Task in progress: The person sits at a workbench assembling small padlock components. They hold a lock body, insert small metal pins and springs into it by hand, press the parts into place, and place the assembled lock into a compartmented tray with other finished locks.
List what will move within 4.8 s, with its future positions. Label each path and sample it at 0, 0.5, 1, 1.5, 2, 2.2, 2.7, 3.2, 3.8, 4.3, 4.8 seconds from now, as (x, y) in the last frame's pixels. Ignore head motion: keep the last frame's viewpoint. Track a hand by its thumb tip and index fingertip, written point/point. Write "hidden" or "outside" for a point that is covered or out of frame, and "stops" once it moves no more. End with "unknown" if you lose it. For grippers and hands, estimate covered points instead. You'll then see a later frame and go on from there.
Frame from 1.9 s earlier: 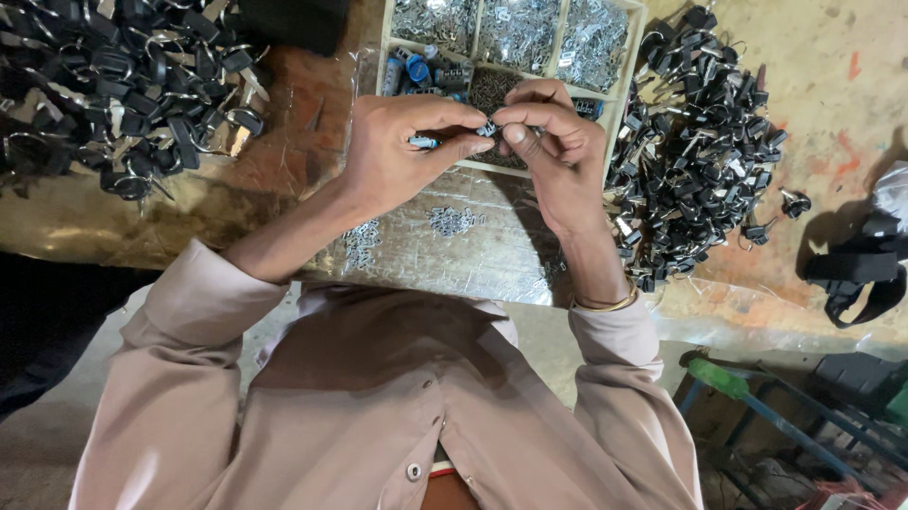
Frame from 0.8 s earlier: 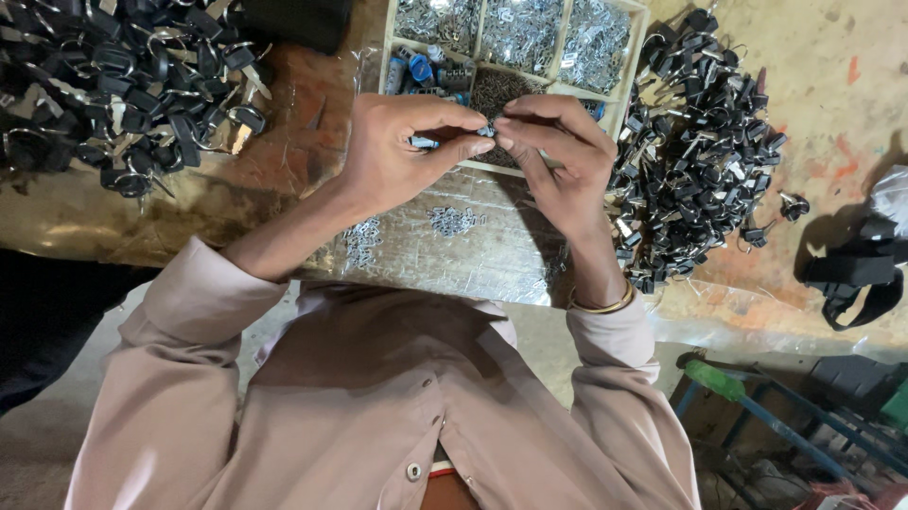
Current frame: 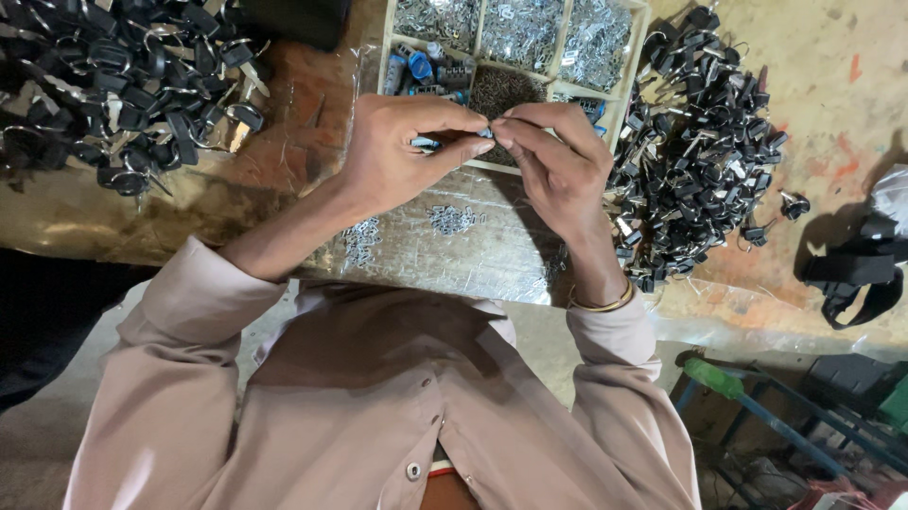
grey lock cylinder with blue cap: (485, 132) (495, 124) (496, 124) (488, 129) (488, 128) (488, 127) (496, 122) (494, 124) (492, 118) (457, 158) (427, 291)
left hand: (484, 141)/(482, 118) (482, 137)/(481, 114) (478, 132)/(481, 111) (480, 136)/(481, 114) (479, 135)/(478, 117) (481, 136)/(479, 118) (479, 132)/(478, 114) (480, 135)/(478, 117) (474, 124)/(473, 109) (437, 167)/(432, 152) (415, 300)/(408, 284)
right hand: (498, 133)/(503, 120) (511, 122)/(511, 104) (518, 109)/(529, 104) (500, 123)/(505, 111) (503, 124)/(506, 111) (503, 126)/(503, 113) (517, 119)/(526, 113) (506, 119)/(511, 113) (560, 202)/(569, 189) (499, 250)/(516, 217) (479, 295)/(483, 280)

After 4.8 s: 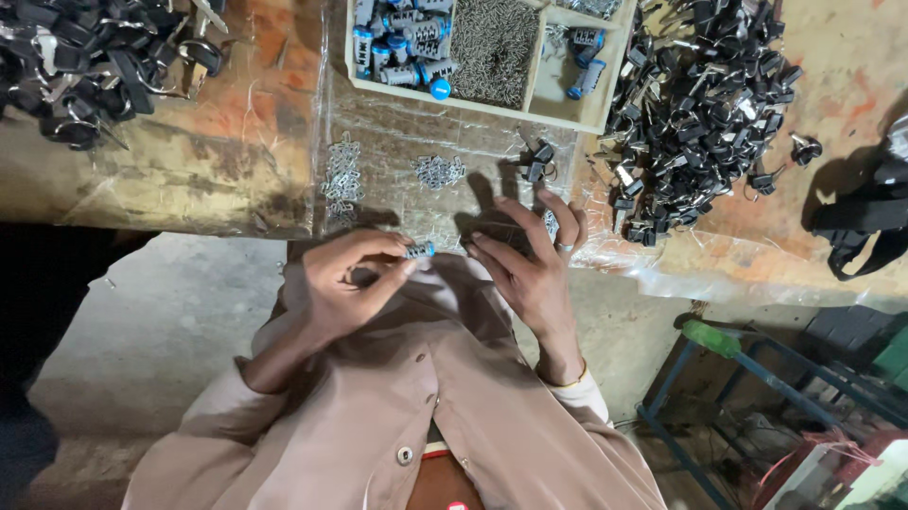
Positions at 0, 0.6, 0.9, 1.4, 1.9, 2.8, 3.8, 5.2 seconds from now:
grey lock cylinder with blue cap: (418, 251) (429, 240) (429, 239) (429, 239) (427, 238) (391, 233) (402, 231) (351, 227)
left hand: (406, 260)/(399, 244) (416, 253)/(412, 236) (418, 255)/(416, 239) (418, 253)/(414, 237) (417, 253)/(413, 236) (383, 251)/(374, 235) (391, 247)/(385, 229) (348, 249)/(335, 233)
right hand: (473, 254)/(477, 238) (467, 258)/(467, 249) (445, 248)/(457, 229) (464, 220)/(468, 189) (461, 270)/(460, 262) (417, 238)/(404, 211) (416, 244)/(420, 224) (379, 243)/(374, 217)

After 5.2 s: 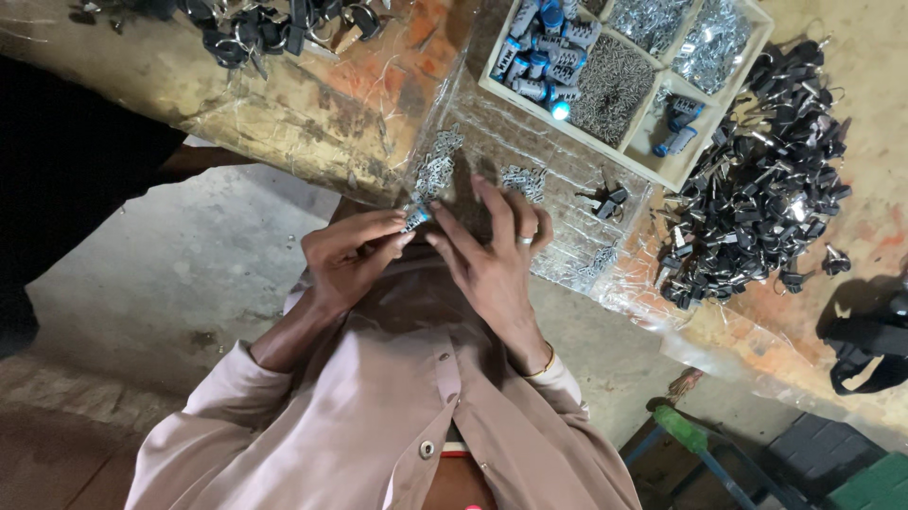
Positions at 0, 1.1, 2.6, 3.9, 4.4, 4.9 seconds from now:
grey lock cylinder with blue cap: (416, 218) (479, 242) (482, 244) (474, 237) stops
left hand: (405, 237)/(400, 219) (461, 255)/(465, 235) (461, 254)/(471, 235) (461, 249)/(462, 231) stops
right hand: (437, 240)/(443, 214) (491, 255)/(502, 249) (494, 259)/(500, 240) (504, 261)/(517, 256) (498, 278)/(502, 270) (477, 251)/(496, 236)

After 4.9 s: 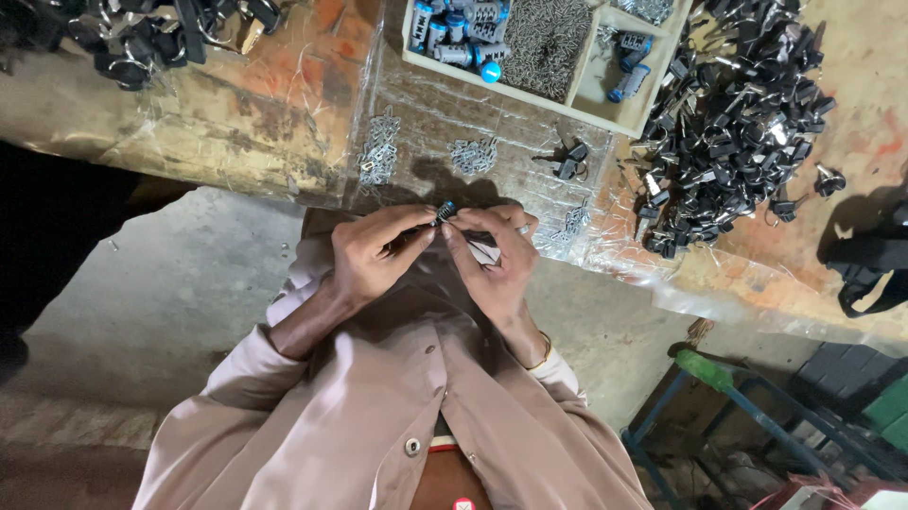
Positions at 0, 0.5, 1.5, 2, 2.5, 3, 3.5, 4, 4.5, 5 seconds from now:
grey lock cylinder with blue cap: (444, 213) (460, 244) (452, 226) (524, 164) hidden hidden hidden hidden hidden hidden
black-headed keys on a ring: (569, 159) (569, 159) (512, 231) hidden hidden hidden hidden hidden hidden hidden
grey lock cylinder with blue cap: (636, 42) (636, 42) (636, 42) (636, 42) (636, 42) (636, 42) (633, 41) (630, 57) (526, 39) (540, 26)
black-headed keys on a ring: hidden hidden hidden hidden hidden hidden (654, 178) (648, 182) (599, 186) (571, 156)
left hand: (429, 230)/(428, 211) (437, 249)/(451, 244) (442, 227)/(445, 212) (464, 238)/(453, 220) (458, 227)/(452, 213) (493, 207)/(504, 187) (605, 78)/(627, 68) (610, 68)/(638, 56) (513, 54)/(530, 27) (525, 45)/(534, 12)
right hand: (447, 231)/(462, 213) (449, 258)/(464, 232) (492, 238)/(501, 219) (598, 157)/(578, 157) outside (663, 168)/(673, 155) (656, 171)/(661, 161) (652, 167)/(661, 175) (565, 164)/(592, 185) (564, 163)/(579, 148)

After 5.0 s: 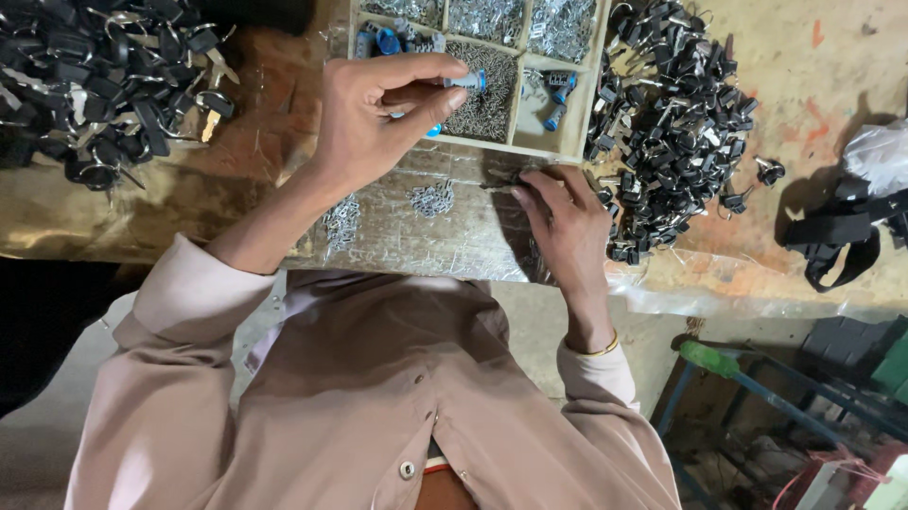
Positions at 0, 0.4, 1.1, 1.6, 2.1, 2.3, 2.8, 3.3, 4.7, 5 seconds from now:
grey lock cylinder with blue cap: (465, 81) (465, 89) (464, 98) (468, 94) (467, 95) (468, 96) (462, 105) (459, 106) (467, 108) (469, 110)
left hand: (457, 96)/(461, 67) (457, 103)/(458, 71) (461, 114)/(455, 82) (460, 115)/(456, 84) (461, 113)/(457, 85) (461, 116)/(458, 88) (463, 121)/(458, 93) (463, 119)/(461, 93) (461, 119)/(461, 89) (461, 124)/(460, 98)
right hand: (517, 191)/(529, 176) (499, 120)/(509, 108) (486, 100)/(487, 85) (493, 102)/(493, 79) (498, 102)/(500, 88) (498, 95)/(508, 85) (480, 107)/(484, 95) (480, 106)/(484, 94) (485, 101)/(490, 96) (478, 103)/(482, 96)

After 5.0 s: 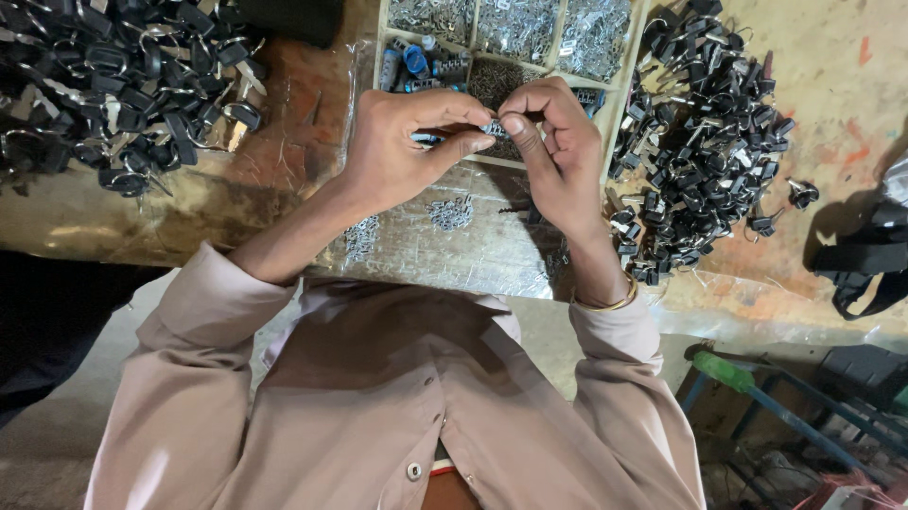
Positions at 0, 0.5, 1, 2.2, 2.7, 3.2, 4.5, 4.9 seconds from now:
grey lock cylinder with blue cap: (495, 127) (499, 126) (498, 130) (497, 127) (496, 117) (476, 130) (434, 277) (437, 276)
left hand: (485, 139)/(485, 113) (485, 138)/(484, 114) (485, 140)/(486, 119) (485, 139)/(482, 119) (481, 128)/(478, 110) (456, 143)/(450, 124) (426, 288)/(422, 271) (427, 290)/(425, 274)
right hand: (504, 118)/(508, 112) (533, 99)/(537, 95) (509, 121)/(511, 115) (508, 119)/(510, 107) (577, 128)/(577, 105) (548, 247)/(565, 232) (457, 290)/(462, 278) (446, 288)/(455, 274)

